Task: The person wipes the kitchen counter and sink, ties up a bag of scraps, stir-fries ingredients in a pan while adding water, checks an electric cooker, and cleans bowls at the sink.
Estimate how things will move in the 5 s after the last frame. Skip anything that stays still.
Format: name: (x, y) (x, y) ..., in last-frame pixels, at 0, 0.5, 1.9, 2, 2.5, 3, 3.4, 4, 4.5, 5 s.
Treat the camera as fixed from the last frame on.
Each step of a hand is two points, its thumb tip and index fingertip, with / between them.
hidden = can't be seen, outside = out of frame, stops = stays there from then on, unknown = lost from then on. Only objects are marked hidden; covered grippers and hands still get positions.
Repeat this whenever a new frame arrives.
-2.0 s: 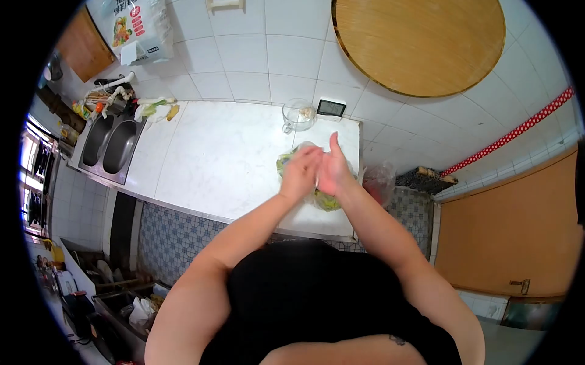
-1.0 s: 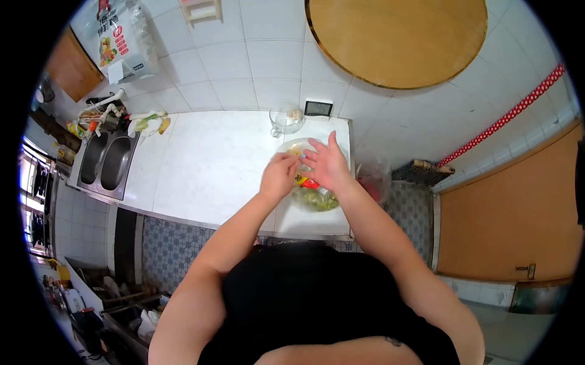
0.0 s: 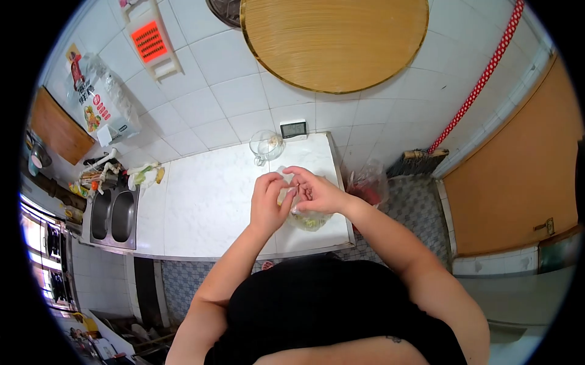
clear plastic bag of vegetable scraps: (308, 206) (303, 206) (308, 180) (306, 179) (309, 174) stops
brownish dishcloth: hidden hidden hidden hidden hidden (111, 224) (111, 224) (114, 221) (102, 207) (104, 212)
left hand: (290, 194)/(288, 188) (295, 204)/(298, 184) (278, 210)/(274, 194) (263, 217)/(260, 202) (151, 274)/(149, 268) (126, 293)/(123, 289) (102, 264)/(101, 260) (113, 223)/(116, 221) (99, 206)/(102, 203) (101, 208)/(103, 208)
right hand: (298, 210)/(283, 173) (300, 186)/(299, 175) (318, 160)/(320, 142) (312, 167)/(314, 148) (150, 213)/(144, 197) (85, 212)/(84, 220) (123, 229)/(129, 224) (78, 199)/(77, 194) (75, 187)/(73, 185) (105, 202)/(105, 204)

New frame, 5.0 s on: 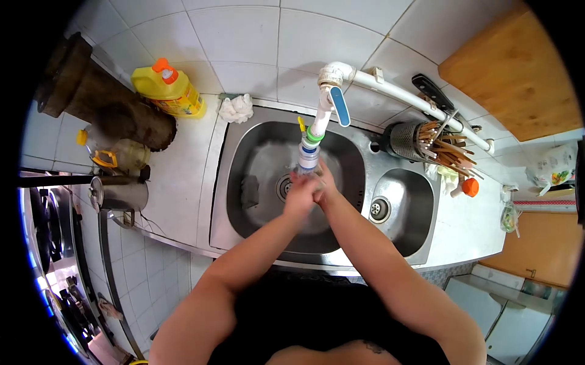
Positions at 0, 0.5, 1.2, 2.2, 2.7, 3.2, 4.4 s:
brownish dishcloth: (308, 185) hidden hidden (305, 183) (310, 186) (307, 205) (225, 236)
left hand: (313, 178)/(315, 175) (296, 158)/(295, 160) (299, 168)/(305, 173) (294, 166)/(310, 174) (303, 178)/(315, 192) (302, 193)/(307, 197) (233, 256)/(233, 235)
right hand: (312, 160)/(298, 159) (299, 171)/(295, 172) (297, 172)/(293, 165) (326, 137)/(349, 107) (307, 178)/(300, 182) (304, 177)/(295, 185) (307, 215)/(305, 202)

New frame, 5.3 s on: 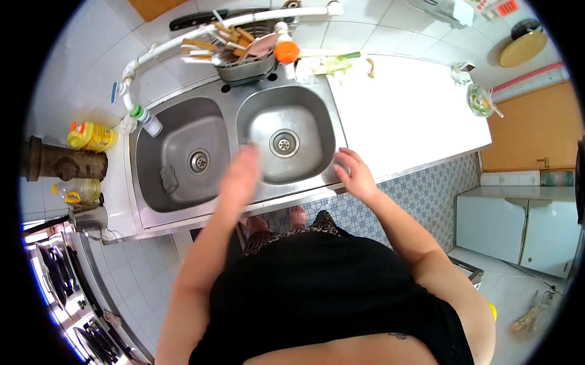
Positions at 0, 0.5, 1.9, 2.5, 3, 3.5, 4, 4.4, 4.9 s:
brownish dishcloth: (211, 179) (257, 156) (98, 216) hidden hidden hidden hidden hidden hidden
left hand: (255, 167)/(255, 151) (261, 160)/(258, 151) (113, 314)/(112, 309) unknown
right hand: (337, 167)/(337, 155) (321, 187)/(316, 170) (105, 238)/(96, 229) (42, 263)/(42, 258) (47, 273)/(43, 264) unknown

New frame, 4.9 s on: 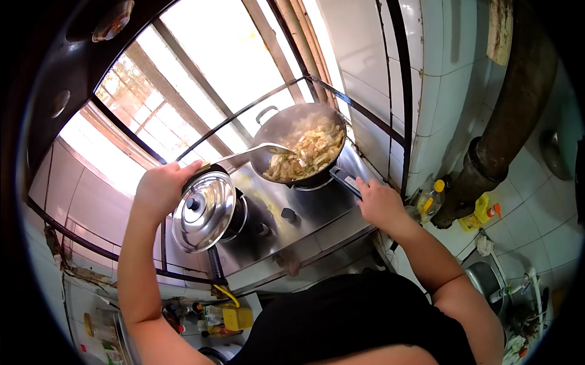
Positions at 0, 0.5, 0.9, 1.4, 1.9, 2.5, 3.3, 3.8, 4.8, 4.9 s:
metal spatula with a yellow handle: (236, 156) (253, 163) (243, 130) (270, 144) (233, 168) (223, 154) (278, 149) (292, 131) (257, 169) (258, 162)
left hand: (180, 180)/(195, 166) (222, 189)/(228, 171) (224, 147)/(226, 139) (217, 151)/(243, 146) (188, 194)/(198, 178) (182, 157)/(195, 148) (253, 157)/(249, 158) (265, 145)/(258, 152) (236, 179)/(240, 172) (236, 176)/(240, 168)

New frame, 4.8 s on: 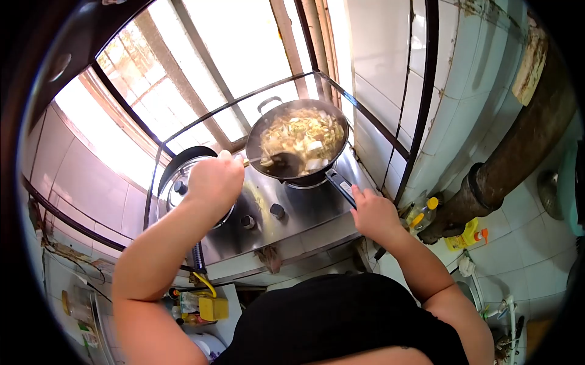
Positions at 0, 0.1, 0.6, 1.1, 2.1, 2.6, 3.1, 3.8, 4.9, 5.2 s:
metal spatula with a yellow handle: (252, 161) (256, 153) (249, 120) (260, 147) (221, 145) (250, 147) (245, 139) (260, 147) (278, 116) (266, 134)
left hand: (231, 170)/(236, 163) (231, 167)/(236, 158) (232, 114)/(228, 115) (240, 160)/(243, 156) (170, 160)/(190, 150) (216, 163)/(230, 155) (212, 152)/(218, 150) (239, 166)/(245, 155) (239, 130)/(252, 118) (211, 138)/(235, 135)

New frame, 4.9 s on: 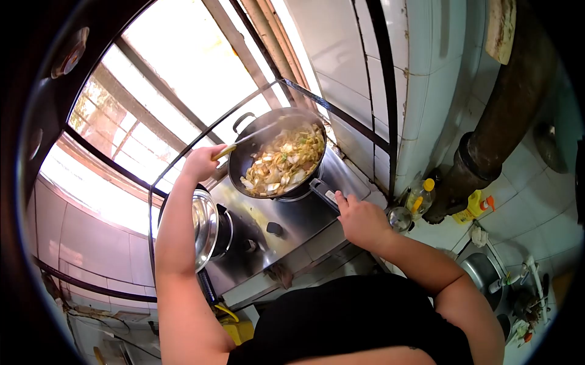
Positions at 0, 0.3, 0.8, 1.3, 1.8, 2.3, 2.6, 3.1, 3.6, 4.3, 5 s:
metal spatula with a yellow handle: (249, 137) (239, 160) (234, 190) (245, 196) (258, 168) (227, 197) (243, 193) (247, 184) (228, 185) (253, 200) (245, 209)
black wok with a long handle: (278, 153) (272, 157) (271, 161) (275, 161) (273, 162) (273, 162) (274, 163) (272, 162) (270, 160) (256, 169) (252, 176)
left hand: (214, 161)/(224, 146) (187, 178)/(209, 170) (198, 221)/(211, 207) (213, 229)/(217, 218) (234, 200)/(244, 182) (199, 233)/(210, 212) (223, 230)/(226, 215) (231, 201)/(237, 196) (212, 215)/(212, 216) (270, 252)/(248, 231) (241, 274)/(236, 264)
right hand: (343, 218)/(341, 194) (340, 220)/(340, 194) (341, 220)/(341, 196) (340, 219)/(341, 195) (341, 219)/(341, 195) (340, 220)/(341, 196) (340, 221)/(341, 197) (340, 220)/(340, 194) (339, 222)/(340, 194) (346, 229)/(345, 197) (354, 223)/(366, 187)

